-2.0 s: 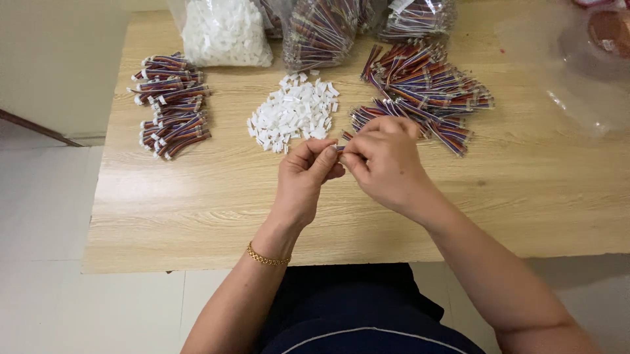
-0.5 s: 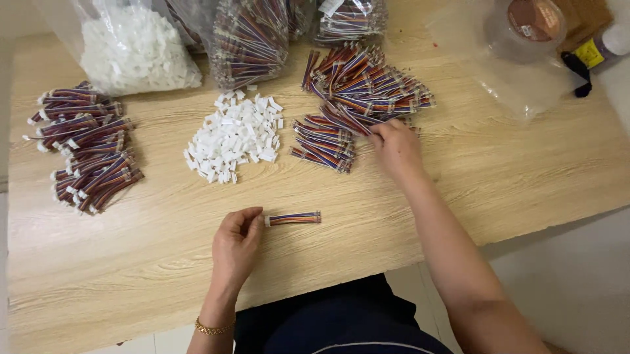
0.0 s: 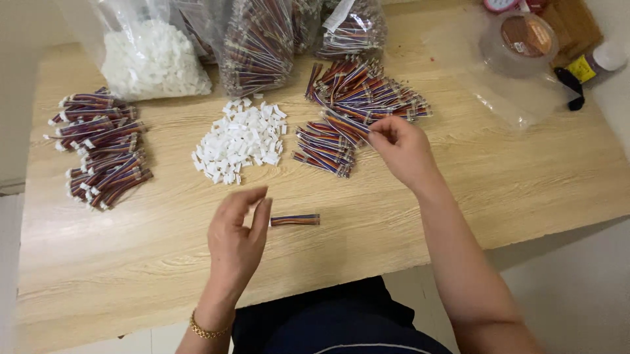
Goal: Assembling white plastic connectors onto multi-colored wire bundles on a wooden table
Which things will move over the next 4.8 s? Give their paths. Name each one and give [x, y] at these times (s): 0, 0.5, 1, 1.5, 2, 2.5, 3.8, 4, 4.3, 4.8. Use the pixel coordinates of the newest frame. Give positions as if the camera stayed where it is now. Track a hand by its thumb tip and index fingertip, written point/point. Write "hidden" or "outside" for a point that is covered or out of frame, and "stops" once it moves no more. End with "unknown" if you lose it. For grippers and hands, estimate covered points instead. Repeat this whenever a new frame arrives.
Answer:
multi-colored wire bundle: [351, 122] [321, 182] [310, 179] [305, 176] [305, 176] [315, 182] [304, 194] [305, 204] [297, 227] [306, 222]
left hand: [267, 200]/[266, 188] [313, 197]/[323, 191] [310, 185]/[315, 183] [308, 181]/[313, 182] [304, 180]/[313, 184] [311, 185]/[318, 188] [300, 199]/[300, 196] [294, 207]/[297, 205] [291, 226]/[291, 227] [302, 223]/[299, 224]
right hand: [372, 139]/[369, 130] [337, 167]/[325, 151] [323, 172]/[315, 152] [316, 166]/[308, 151] [320, 168]/[308, 153] [328, 173]/[317, 159] [307, 191]/[316, 186] [313, 196]/[319, 193] [300, 225]/[304, 229] [311, 224]/[311, 229]

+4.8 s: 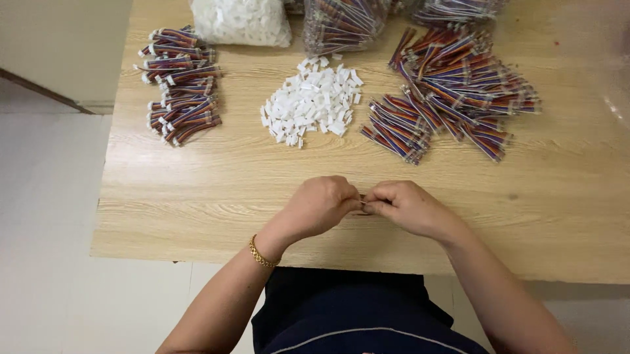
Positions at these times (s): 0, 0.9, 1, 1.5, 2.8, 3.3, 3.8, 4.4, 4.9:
multi-colored wire bundle: [363, 203] [367, 169] [368, 166] [363, 183] [358, 199] stops
small white plastic connector: hidden hidden [327, 153] [338, 178] [331, 183] stops
left hand: [360, 203]/[355, 203] [311, 148]/[305, 145] [328, 159]/[326, 153] [338, 182]/[342, 169] [322, 183]/[335, 167] [321, 186]/[334, 170] stops
right hand: [367, 206]/[366, 211] [356, 168]/[358, 174] [355, 165]/[355, 169] [347, 180]/[348, 188] [350, 202]/[353, 211] stops

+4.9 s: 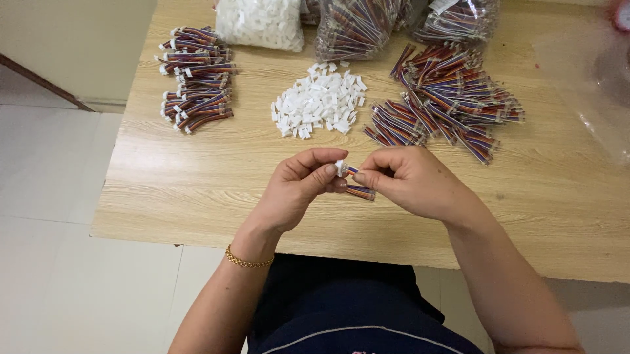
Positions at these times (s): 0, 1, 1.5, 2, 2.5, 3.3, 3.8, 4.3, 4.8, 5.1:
left hand: [333, 168]/[342, 154] [338, 170]/[344, 157] [342, 168]/[347, 156] [343, 170]/[348, 157] [342, 170]/[346, 157] [343, 170]/[348, 156] [346, 170]/[350, 157] [347, 170]/[352, 156] [351, 169]/[354, 157] [356, 172]/[360, 158]
right hand: [361, 177]/[362, 186] [364, 175]/[366, 181] [367, 170]/[368, 179] [368, 171]/[369, 177] [364, 171]/[365, 177] [366, 174]/[367, 178] [369, 172]/[366, 177] [370, 170]/[371, 172] [372, 169]/[374, 174] [374, 167]/[376, 174]

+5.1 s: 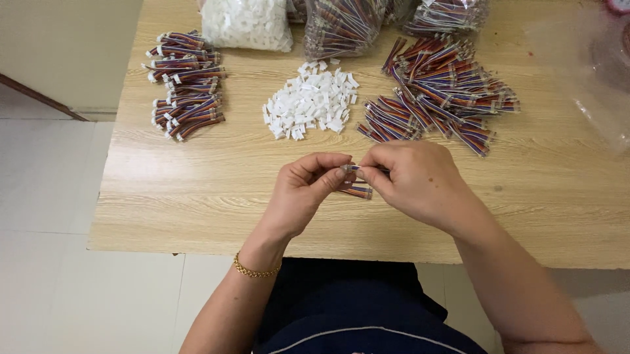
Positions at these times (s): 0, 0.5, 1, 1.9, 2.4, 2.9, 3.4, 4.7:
multi-colored wire bundle: [368, 171] [369, 172] [370, 170] [376, 171] [381, 170] [380, 167] [375, 169] [375, 164]
small white plastic connector: [344, 169] [345, 168] [346, 164] [352, 165] [355, 162] [355, 160] [350, 163] [349, 159]

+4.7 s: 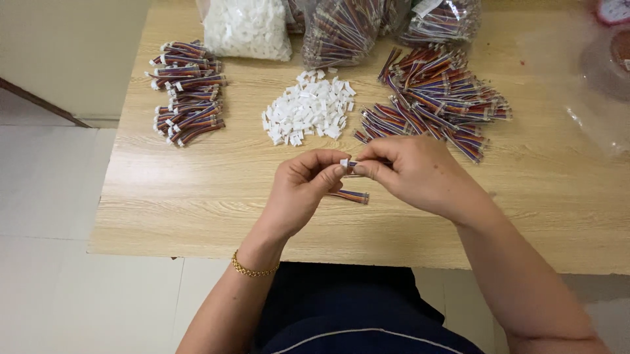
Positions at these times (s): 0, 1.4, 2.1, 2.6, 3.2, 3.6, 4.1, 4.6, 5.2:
multi-colored wire bundle: [368, 167] [363, 164] [366, 169] [360, 164] [364, 166] [363, 167] [362, 167] [361, 172] [359, 156]
small white plastic connector: [344, 163] [337, 160] [343, 165] [335, 158] [340, 160] [339, 161] [338, 162] [339, 168] [332, 151]
left hand: [344, 167]/[347, 157] [338, 165]/[339, 154] [345, 170]/[346, 157] [335, 162]/[338, 150] [341, 164]/[343, 155] [338, 164]/[342, 155] [341, 165]/[343, 157] [342, 171]/[344, 163] [328, 150]/[335, 140]
right hand: [363, 167]/[361, 171] [364, 167]/[362, 170] [352, 176]/[359, 180] [357, 165]/[355, 169] [354, 158]/[356, 164] [354, 161]/[357, 171] [353, 163]/[353, 170] [351, 166]/[353, 173] [364, 158]/[359, 157]

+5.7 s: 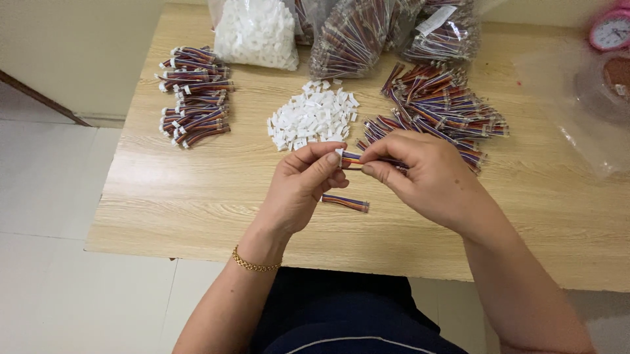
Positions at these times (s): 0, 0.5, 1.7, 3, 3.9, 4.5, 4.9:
left hand: [336, 156]/[343, 145] [336, 159]/[343, 148] [341, 164]/[345, 149] [332, 154]/[338, 153] [335, 154]/[337, 158] [342, 161]/[345, 162] [328, 153]/[330, 142]
right hand: [366, 167]/[362, 162] [364, 165]/[358, 164] [360, 165]/[361, 169] [383, 152]/[384, 151] [378, 150]/[382, 137] [362, 159]/[362, 158] [365, 165]/[365, 169]

